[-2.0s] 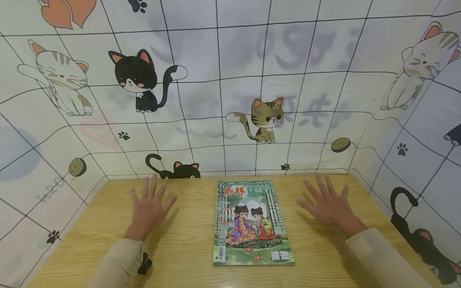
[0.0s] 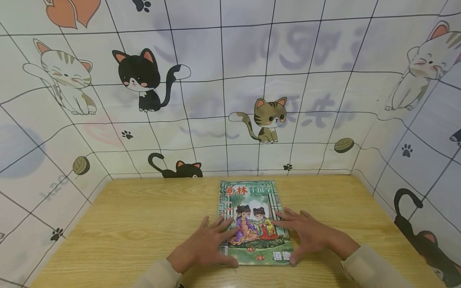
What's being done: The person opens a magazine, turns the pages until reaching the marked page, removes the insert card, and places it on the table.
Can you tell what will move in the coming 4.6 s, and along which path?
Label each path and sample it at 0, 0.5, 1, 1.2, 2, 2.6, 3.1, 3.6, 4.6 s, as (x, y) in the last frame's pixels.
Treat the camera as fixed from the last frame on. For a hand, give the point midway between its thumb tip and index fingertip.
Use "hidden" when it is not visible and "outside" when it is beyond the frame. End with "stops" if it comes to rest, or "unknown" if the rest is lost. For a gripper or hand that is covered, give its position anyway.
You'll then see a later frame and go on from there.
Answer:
illustrated magazine with green cover: (253, 221) (253, 221) (252, 221) (253, 221) (253, 222) (252, 221) (251, 221) (239, 217) (233, 219)
right hand: (283, 242) (282, 240) (281, 237) (280, 233) (286, 218) (281, 229) (280, 240) unknown

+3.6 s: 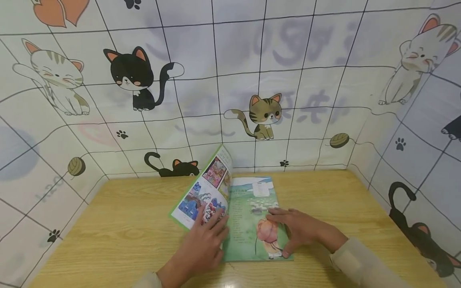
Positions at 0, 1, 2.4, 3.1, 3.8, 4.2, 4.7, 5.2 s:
illustrated magazine with green cover: (236, 214) (230, 217) stops

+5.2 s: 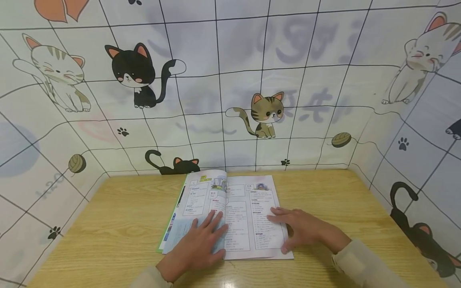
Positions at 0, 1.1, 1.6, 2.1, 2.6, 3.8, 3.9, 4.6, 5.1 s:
left hand: (230, 238) (234, 237) (238, 233) (233, 236) (228, 237) (232, 238) (232, 239) (235, 234) (240, 241)
right hand: (277, 234) (272, 220) (276, 201) (277, 230) (279, 236) (278, 235) (277, 234) (271, 217) (277, 199)

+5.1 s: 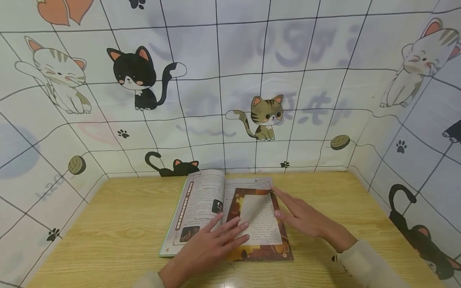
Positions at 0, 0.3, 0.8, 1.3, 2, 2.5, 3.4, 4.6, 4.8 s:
left hand: (240, 242) (230, 247) (226, 241) (225, 237) (225, 237) (231, 243) (230, 243) (240, 245) (236, 242)
right hand: (277, 200) (277, 227) (279, 237) (279, 238) (279, 237) (279, 236) (276, 234) (279, 203) (277, 216)

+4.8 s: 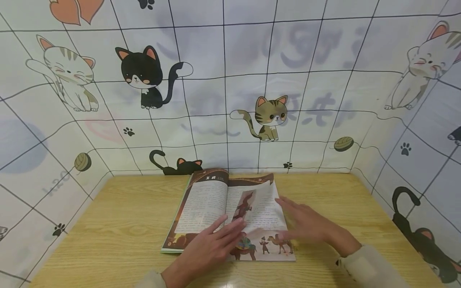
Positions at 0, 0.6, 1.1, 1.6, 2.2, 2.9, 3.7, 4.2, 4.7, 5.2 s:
left hand: (239, 241) (230, 243) (228, 245) (230, 241) (231, 241) (234, 246) (233, 246) (242, 240) (240, 244) (233, 240)
right hand: (280, 216) (283, 240) (283, 240) (284, 240) (283, 239) (282, 238) (278, 229) (282, 212) (282, 218) (280, 240)

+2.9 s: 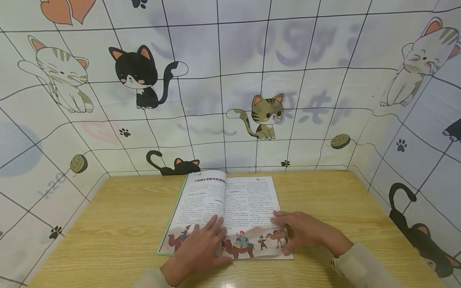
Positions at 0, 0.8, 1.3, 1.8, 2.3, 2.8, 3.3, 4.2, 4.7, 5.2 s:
right hand: (279, 237) (276, 227) (279, 211) (280, 217) (278, 239) (278, 239) (278, 239) (277, 239) (276, 237) (273, 225)

